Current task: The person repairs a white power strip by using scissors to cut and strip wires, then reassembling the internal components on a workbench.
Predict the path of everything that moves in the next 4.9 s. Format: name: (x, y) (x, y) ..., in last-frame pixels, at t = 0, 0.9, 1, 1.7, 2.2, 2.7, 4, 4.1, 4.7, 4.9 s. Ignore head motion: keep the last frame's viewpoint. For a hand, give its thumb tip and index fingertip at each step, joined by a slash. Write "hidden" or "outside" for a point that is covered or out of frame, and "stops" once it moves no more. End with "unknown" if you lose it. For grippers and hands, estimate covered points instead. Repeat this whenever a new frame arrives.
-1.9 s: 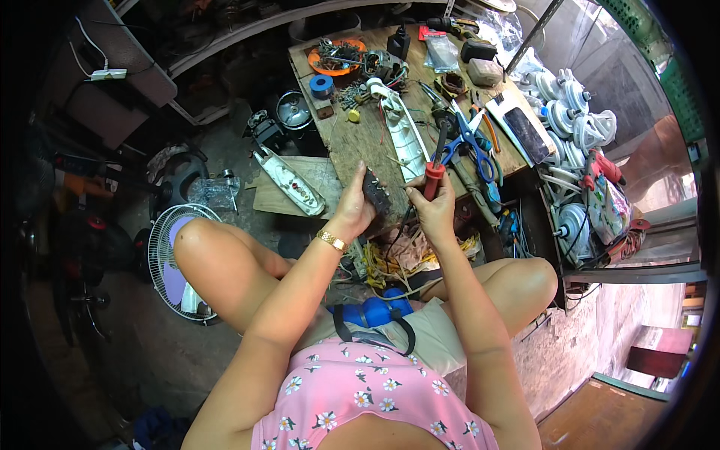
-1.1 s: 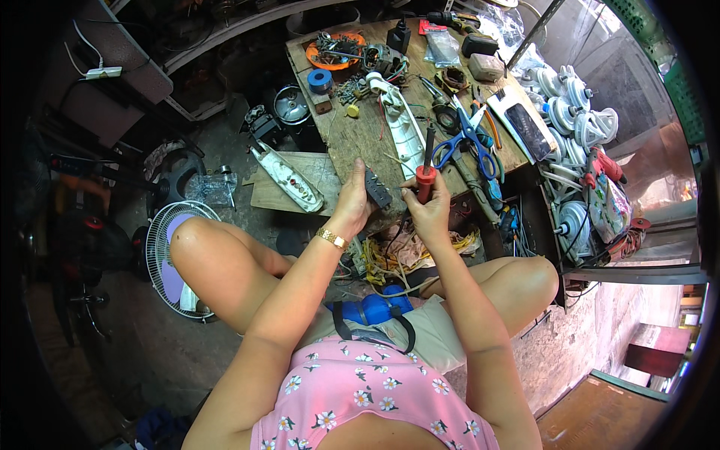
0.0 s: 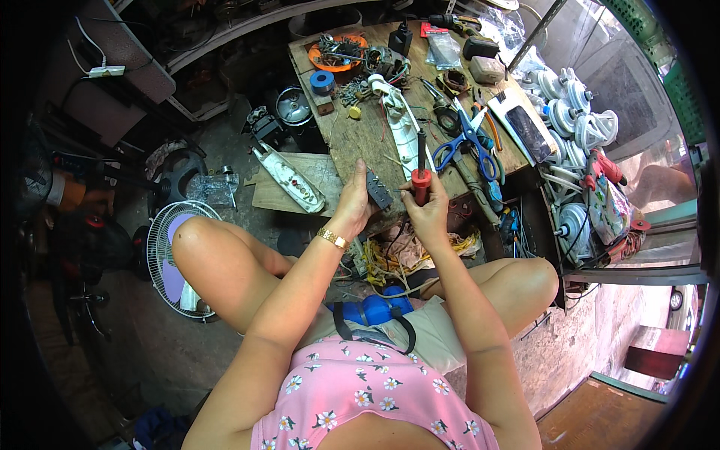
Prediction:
red-handled soldering iron: (421, 177) (432, 173) (431, 172) (429, 166) (429, 167) (432, 167) (438, 164) (438, 164) (425, 178) (421, 181)
black switch block: (378, 190) (372, 189) (372, 189) (377, 187) (380, 186) (367, 205) (373, 180) (374, 181) (375, 190) (376, 191)
left hand: (358, 157)/(375, 170) (392, 189)/(392, 186) (390, 190)/(389, 188) (386, 188)/(391, 184) (393, 190)/(391, 183) (387, 176)/(394, 189) (387, 173)/(384, 174) (377, 163)/(378, 169) (353, 157)/(364, 164) (351, 158)/(362, 167)
right hand: (405, 192)/(409, 181) (408, 188)/(416, 176) (407, 188)/(416, 175) (407, 183)/(417, 172) (407, 185)/(417, 173) (409, 184)/(419, 172) (411, 184)/(422, 167) (411, 184)/(422, 167) (401, 193)/(411, 181) (401, 194)/(409, 185)

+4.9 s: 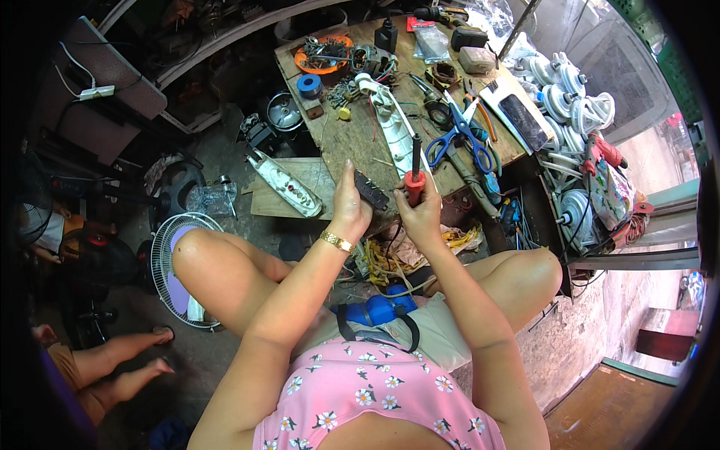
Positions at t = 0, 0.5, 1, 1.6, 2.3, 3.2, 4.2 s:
black switch block: (371, 191) (372, 191) (373, 191) (374, 194) (377, 208) (377, 204) (378, 203)
left hand: (344, 159)/(356, 168) (346, 160)/(355, 169) (345, 161)/(358, 167) (351, 166)/(357, 169) (366, 200)/(351, 201) (384, 185)/(382, 178) (387, 178)/(387, 189)

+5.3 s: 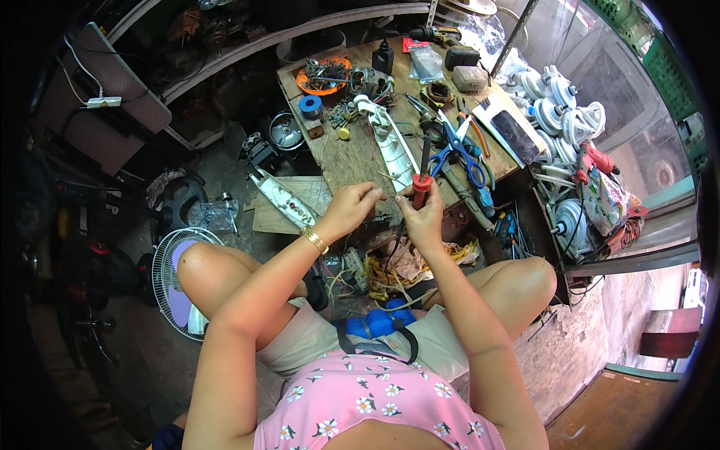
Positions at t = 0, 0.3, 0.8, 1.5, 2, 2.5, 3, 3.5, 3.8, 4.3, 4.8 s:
red-handled soldering iron: (422, 181) (421, 181) (424, 178) (420, 197) (416, 199) (415, 200) (413, 200) (407, 203) (405, 203) (410, 199) (410, 194)
left hand: (382, 195)/(381, 200) (386, 197)/(385, 201) (380, 211)/(381, 196) (376, 217)/(377, 206) (380, 222)/(380, 209) (380, 223)/(380, 208) (382, 223)/(381, 209) (383, 224)/(382, 208) (384, 225)/(384, 207) (380, 227)/(385, 207) (376, 225)/(382, 209)
right hand: (397, 197)/(409, 187) (397, 198)/(408, 185) (400, 201)/(411, 182) (399, 204)/(409, 201) (399, 205)/(408, 200) (399, 205)/(407, 200) (398, 205)/(406, 201) (399, 212)/(404, 203) (397, 208)/(403, 203) (399, 206)/(406, 200) (396, 202)/(407, 196)

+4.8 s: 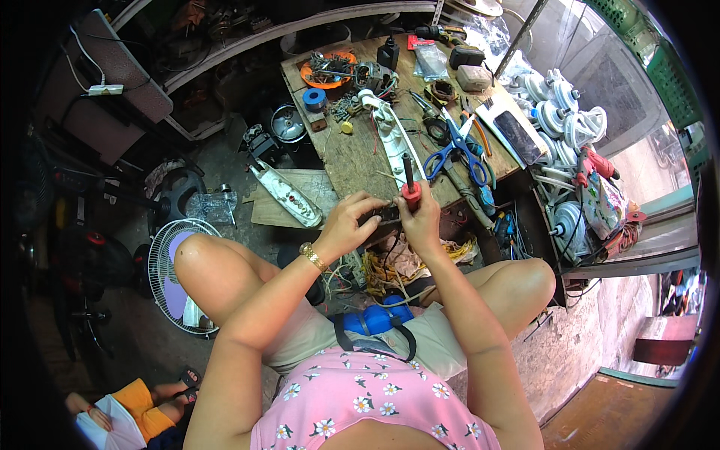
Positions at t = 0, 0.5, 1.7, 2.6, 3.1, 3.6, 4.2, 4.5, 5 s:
red-handled soldering iron: (411, 190) (410, 190) (406, 182) (399, 173) (400, 174) (380, 184) (382, 178) stops
black switch block: (381, 214) (377, 212) (375, 207) (376, 201) (376, 202) (366, 207) (366, 204) stops
left hand: (376, 220)/(383, 204) (377, 220)/(380, 205) (374, 217)/(379, 201) (364, 213)/(381, 203) (366, 212)/(382, 204) (360, 215)/(375, 210) (372, 212)/(372, 202) (372, 208)/(372, 202) (372, 206)/(369, 203)
right hand: (397, 198)/(408, 192) (395, 198)/(407, 193) (393, 193)/(404, 178) (388, 189)/(402, 172) (388, 191)/(404, 177) (382, 198)/(392, 187) (386, 198)/(392, 182) stops

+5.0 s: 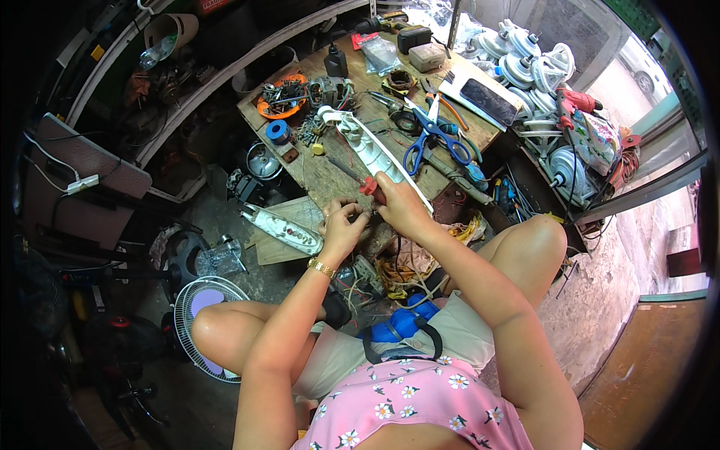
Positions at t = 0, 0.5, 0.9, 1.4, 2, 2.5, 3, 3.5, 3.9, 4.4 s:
red-handled soldering iron: (369, 186) (368, 186) (371, 188) (406, 171) (411, 189) (394, 194) (394, 194) (392, 191) stops
black switch block: (357, 216) (362, 216) (361, 217) (367, 219) (370, 227) (364, 223) (365, 224) stops
left hand: (367, 216)/(364, 213) (372, 219)/(367, 215) (370, 220)/(363, 213) (366, 230)/(361, 213) (365, 235)/(367, 222) (359, 230)/(366, 220) (363, 230)/(370, 220) (367, 232)/(373, 223) (377, 230)/(372, 222) (377, 226)/(374, 223)
right hand: (378, 205)/(379, 186) (378, 204)/(380, 187) (377, 204)/(381, 189) (397, 193)/(402, 175) (403, 215)/(407, 196) (385, 216)/(391, 201) (384, 215)/(391, 202) (383, 213)/(389, 197) stops

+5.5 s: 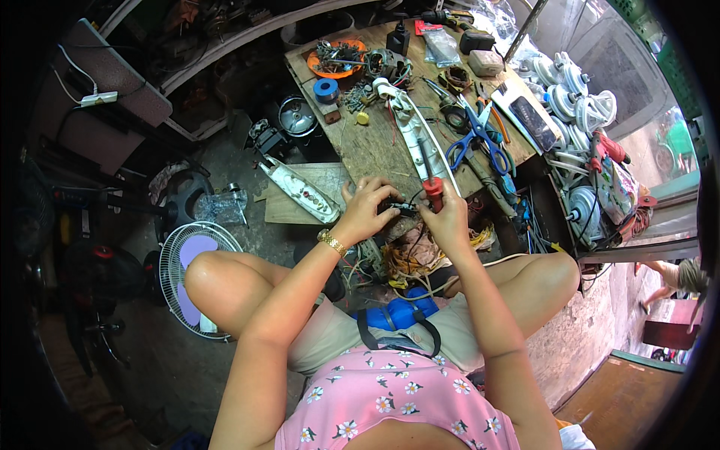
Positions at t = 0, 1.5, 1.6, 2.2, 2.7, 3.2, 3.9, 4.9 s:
red-handled soldering iron: (433, 186) (416, 173) (419, 175) (425, 205) (423, 212) (430, 217) (436, 215) (430, 203)
coil of solder wire: (454, 117) (454, 117) (454, 117) (454, 117) (454, 117) (454, 117) (347, 170) (393, 222)
left hand: (397, 212)/(398, 201) (392, 208)/(391, 197) (390, 208)/(388, 197) (390, 207)/(388, 201) (386, 195)/(385, 190) (449, 123)/(455, 105) (349, 172)/(337, 163) (386, 225)/(379, 222)
right hand: (420, 205)/(429, 189) (414, 196)/(418, 176) (415, 197)/(423, 178) (403, 225)/(419, 210) (400, 225)/(413, 211) (403, 225)/(421, 213) (408, 220)/(427, 210) (403, 214)/(424, 204)

